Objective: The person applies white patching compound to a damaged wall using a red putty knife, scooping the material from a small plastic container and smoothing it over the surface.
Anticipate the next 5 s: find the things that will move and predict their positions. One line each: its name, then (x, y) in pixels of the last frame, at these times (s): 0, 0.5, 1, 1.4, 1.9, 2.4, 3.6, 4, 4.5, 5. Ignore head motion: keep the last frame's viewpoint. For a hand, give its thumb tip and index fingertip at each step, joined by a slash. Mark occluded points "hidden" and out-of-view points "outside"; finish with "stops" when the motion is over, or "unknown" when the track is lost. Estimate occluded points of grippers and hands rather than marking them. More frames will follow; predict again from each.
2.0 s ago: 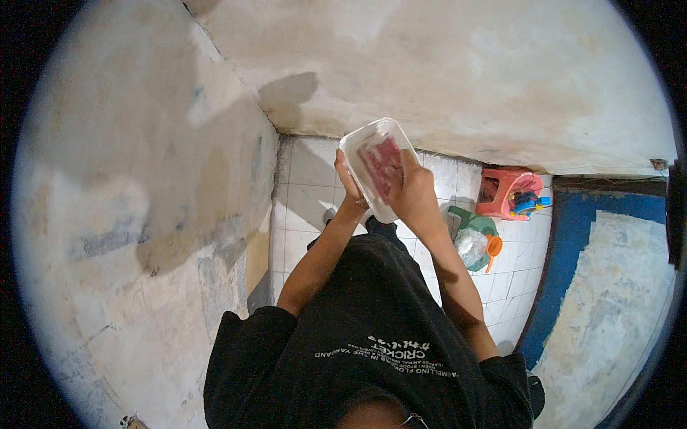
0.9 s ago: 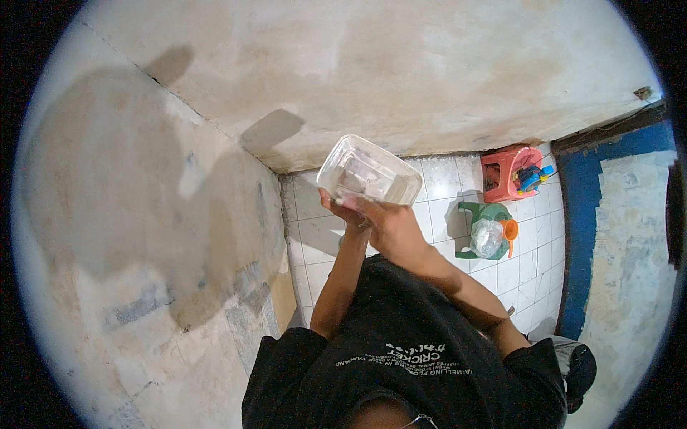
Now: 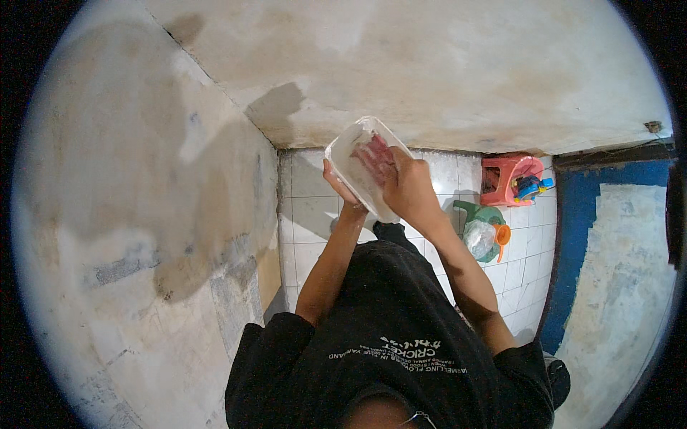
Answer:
translucent plastic container: (369, 167) (383, 177) (376, 178) (376, 182) (372, 178) (370, 182) (403, 160) (419, 154) (431, 159) (428, 170)
red putty knife: (376, 158) (385, 168) (380, 167) (378, 173) (375, 174) (368, 182) (410, 148) (422, 151) (433, 157) (447, 158)
left hand: (323, 157)/(355, 136) (336, 159)/(370, 141) (333, 159)/(367, 143) (332, 161)/(369, 145) (323, 161)/(362, 142) (326, 162)/(361, 147) (365, 135)/(396, 126) (388, 127)/(420, 126) (406, 131)/(430, 134) (402, 143)/(425, 139)
right hand: (389, 170)/(384, 155) (395, 174)/(394, 161) (393, 174)/(396, 165) (388, 178)/(391, 168) (386, 180)/(389, 170) (371, 190)/(379, 175) (424, 153)/(424, 144) (433, 152)/(431, 146) (446, 154)/(438, 152) (459, 158)/(451, 157)

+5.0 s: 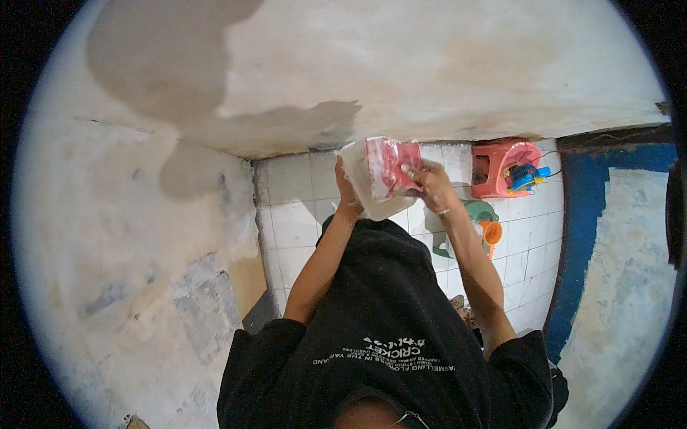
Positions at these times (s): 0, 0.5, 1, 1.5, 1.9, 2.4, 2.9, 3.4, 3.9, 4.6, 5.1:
translucent plastic container: (374, 182) (363, 187) (373, 205) (367, 233) (370, 228) (371, 230) (369, 238) (373, 228) (366, 242) (370, 221) (371, 219)
red putty knife: (393, 167) (434, 144) (458, 100) (445, 107) (456, 114) (456, 98) (440, 114) (492, 73) (441, 114) (499, 96) (537, 62)
left hand: (338, 156)/(370, 145) (330, 173)/(354, 162) (337, 201)/(352, 186) (335, 239)/(350, 210) (334, 234)/(348, 204) (338, 238)/(351, 206) (337, 245)/(355, 212) (339, 235)/(357, 203) (337, 251)/(347, 217) (337, 226)/(353, 193) (338, 224)/(355, 189)
right hand: (406, 166)/(400, 165) (445, 138)/(436, 132) (464, 86)/(453, 85) (446, 104)/(437, 102) (466, 109)/(455, 109) (464, 97)/(455, 94) (445, 109)/(437, 107) (517, 82)/(504, 74) (443, 109)/(435, 107) (509, 95)/(499, 91) (547, 68)/(535, 64)

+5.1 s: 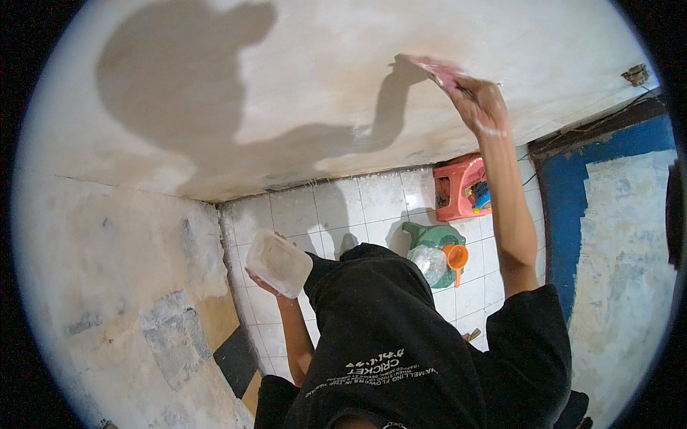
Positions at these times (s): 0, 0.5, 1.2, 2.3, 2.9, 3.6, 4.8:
translucent plastic container: (279, 264) (301, 221) (323, 199) (333, 202) (328, 207) (320, 213) (337, 206)
red putty knife: (434, 69) (419, 108) (318, 195) (320, 204) (313, 218) (327, 206) (339, 204)
left hand: (246, 270)/(265, 237) (252, 221)/(287, 186) (279, 200)/(308, 171) (284, 200)/(312, 175) (280, 206)/(304, 185) (271, 211)/(297, 182) (286, 203)/(318, 175)
right hand: (446, 73)/(435, 72) (437, 111)/(422, 98) (336, 194)/(326, 156) (345, 206)/(323, 170) (336, 220)/(317, 188) (340, 211)/(329, 169) (364, 201)/(348, 166)

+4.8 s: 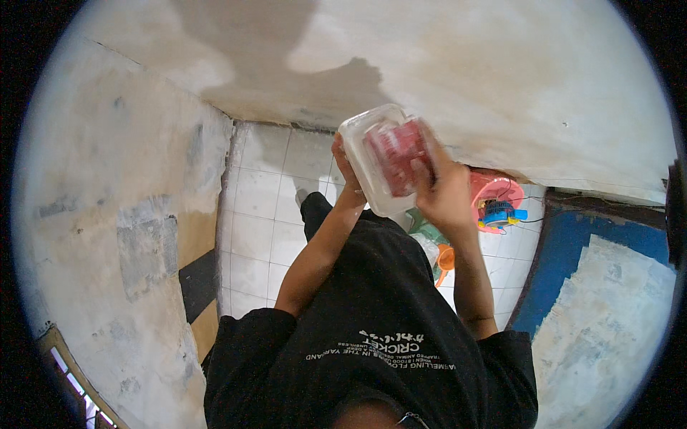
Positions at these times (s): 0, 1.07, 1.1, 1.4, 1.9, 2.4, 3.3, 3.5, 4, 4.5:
translucent plastic container: (381, 160) (387, 143) (387, 143) (383, 148) (384, 149) (385, 153) (386, 159) (392, 159) (384, 156) (386, 157)
red putty knife: (399, 156) (383, 148) (384, 145) (418, 128) (391, 131) (373, 149) (386, 136) (384, 139) (395, 148) (393, 153)
left hand: (331, 137)/(372, 123) (329, 147)/(367, 117) (330, 148)/(367, 118) (331, 151)/(369, 116) (329, 152)/(372, 120) (331, 151)/(373, 126) (335, 155)/(377, 130) (337, 155)/(378, 130) (331, 145)/(368, 123) (332, 142)/(374, 122)
right hand: (424, 163)/(423, 124) (405, 170)/(401, 151) (404, 168)/(401, 150) (435, 162)/(433, 141) (416, 166)/(407, 141) (404, 172)/(394, 152) (414, 166)/(406, 145) (413, 170)/(405, 149) (409, 163)/(410, 146) (405, 166)/(407, 149)

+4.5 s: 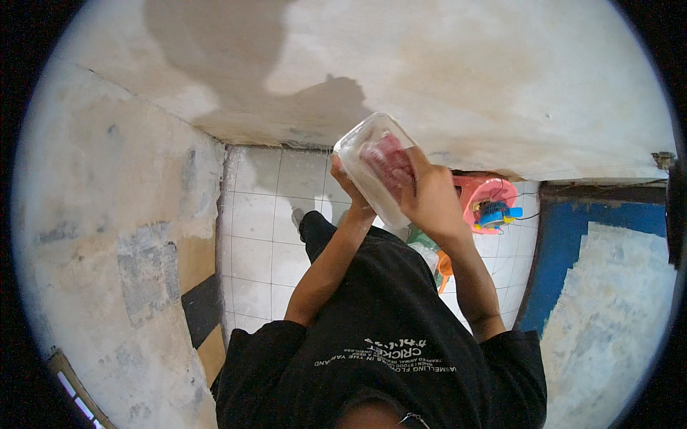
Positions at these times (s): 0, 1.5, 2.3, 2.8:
translucent plastic container: (381, 168) (383, 185) (381, 175) (374, 175)
red putty knife: (389, 163) (386, 182) (427, 159) (485, 105)
left hand: (329, 158)/(367, 136) (352, 160)/(379, 156) (349, 154)/(373, 144) (340, 156)/(364, 148)
right hand: (402, 175)/(402, 158) (398, 180)/(391, 174) (441, 168)/(432, 160) (491, 95)/(481, 94)

